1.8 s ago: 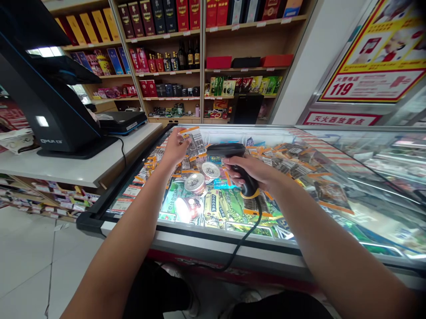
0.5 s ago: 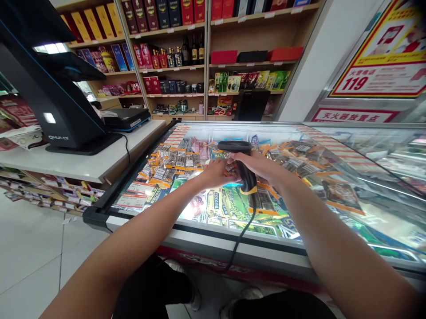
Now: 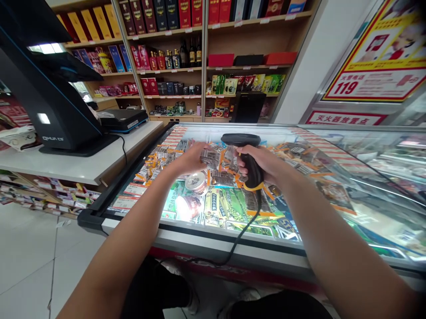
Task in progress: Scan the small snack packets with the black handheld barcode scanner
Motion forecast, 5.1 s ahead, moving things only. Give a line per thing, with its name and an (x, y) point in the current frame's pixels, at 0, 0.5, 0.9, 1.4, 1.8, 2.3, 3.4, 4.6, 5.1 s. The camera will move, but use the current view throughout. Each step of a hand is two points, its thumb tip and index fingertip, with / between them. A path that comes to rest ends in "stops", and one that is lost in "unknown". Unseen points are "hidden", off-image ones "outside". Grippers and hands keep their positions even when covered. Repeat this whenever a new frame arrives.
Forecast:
black handheld barcode scanner: (248, 157) (245, 168) (245, 164) (246, 162) (250, 169) (254, 158) (245, 163) (245, 163) (240, 164)
orange-edged snack packet: (212, 158) (198, 164) hidden hidden hidden hidden hidden hidden hidden
orange-edged snack packet: (223, 178) (223, 178) (223, 178) (223, 177) (199, 163) (193, 148) hidden hidden hidden
orange-edged snack packet: hidden hidden hidden hidden hidden hidden (224, 168) (195, 139) hidden
left hand: (203, 166)/(212, 151) (187, 159)/(199, 155) (179, 150)/(182, 154) (219, 188)/(221, 173) (189, 165)/(201, 158) (185, 154)/(187, 148) (223, 175)/(220, 155) (189, 137)/(188, 133) (174, 147)/(175, 141)
right hand: (233, 151)/(238, 157) (230, 172)/(241, 177) (229, 167)/(240, 171) (230, 164)/(242, 169) (235, 173)/(247, 178) (239, 155)/(244, 164) (232, 159)/(233, 161) (229, 159)/(238, 167) unknown

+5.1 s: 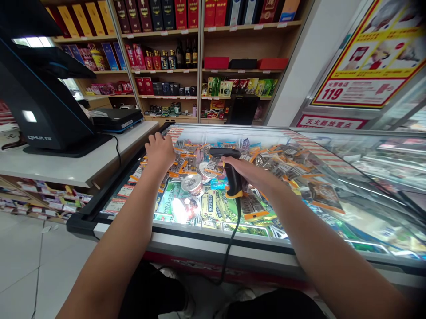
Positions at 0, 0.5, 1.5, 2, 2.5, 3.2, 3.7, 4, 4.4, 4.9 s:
black handheld barcode scanner: (236, 165) (232, 165) (238, 158) (238, 158) (231, 164) (241, 156) (237, 158) (239, 157) (241, 153) (243, 159)
orange-edged snack packet: hidden hidden hidden hidden hidden (219, 156) (206, 140) (203, 141) hidden hidden

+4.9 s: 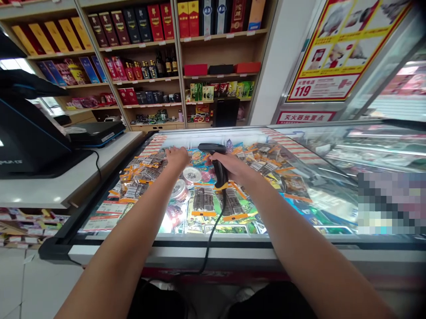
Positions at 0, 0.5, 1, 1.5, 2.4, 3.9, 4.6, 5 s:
black handheld barcode scanner: (217, 161) (223, 161) (224, 160) (226, 160) (244, 155) (241, 162) (244, 159) (238, 165)
orange-edged snack packet: hidden (186, 147) (173, 151) hidden hidden hidden hidden hidden
orange-edged snack packet: (232, 205) (232, 205) (232, 205) (232, 205) (232, 205) (232, 205) (228, 199) (198, 152)
left hand: (192, 159)/(183, 152) (183, 142)/(180, 148) (169, 144)/(168, 149) (195, 175)/(191, 167) unknown
right hand: (208, 158)/(209, 160) (212, 159)/(216, 163) (214, 159)/(219, 162) (216, 156)/(221, 159) (239, 144)/(230, 154) (232, 159)/(235, 163) (236, 155)/(240, 160) (230, 163)/(235, 168)

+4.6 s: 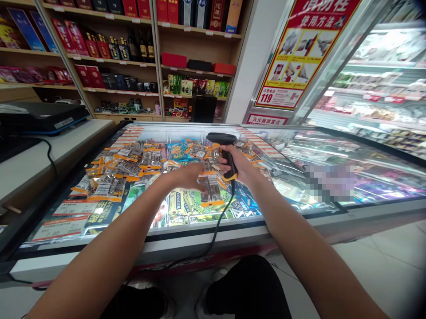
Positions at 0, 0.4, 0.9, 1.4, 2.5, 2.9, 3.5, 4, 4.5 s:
black handheld barcode scanner: (226, 152) (221, 157) (216, 162) (217, 161) (217, 165) (218, 160) (221, 159) (218, 162) (217, 162)
orange-edged snack packet: (212, 189) (182, 144) (179, 143) (179, 142) hidden hidden hidden hidden hidden
orange-edged snack packet: hidden hidden hidden hidden hidden (199, 164) (181, 141) stops
left hand: (207, 192)/(205, 174) (180, 144)/(179, 132) (176, 140)/(171, 126) (175, 139)/(170, 126) (206, 178)/(206, 170) (201, 169)/(198, 157) (179, 143)/(177, 133) (177, 139)/(173, 130) (176, 141)/(173, 131)
right hand: (220, 148)/(222, 152) (214, 155)/(218, 160) (210, 161)/(214, 167) (211, 161)/(214, 167) (212, 163)/(217, 171) (212, 155)/(212, 161) (214, 157)/(216, 161) (212, 161)/(215, 166) (210, 161)/(214, 166)

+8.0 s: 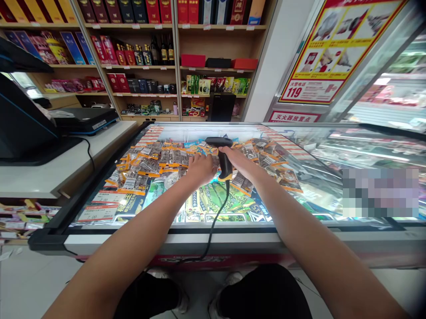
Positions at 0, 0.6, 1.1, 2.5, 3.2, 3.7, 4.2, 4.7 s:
black handheld barcode scanner: hidden (233, 145) (229, 155) (230, 151) (230, 153) (230, 155) (231, 152) (226, 155)
left hand: (218, 167)/(211, 160) (195, 146)/(193, 137) (188, 143)/(187, 132) unknown

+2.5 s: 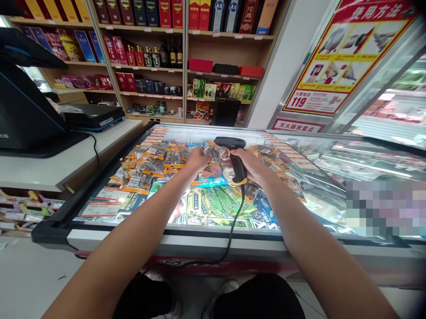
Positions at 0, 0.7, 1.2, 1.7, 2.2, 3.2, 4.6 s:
right hand: (228, 154)/(229, 156) (228, 158)/(232, 162) (228, 158)/(232, 162) (229, 156)/(232, 163) (224, 162)/(231, 169) (238, 147)/(235, 151) (236, 150)/(235, 153)

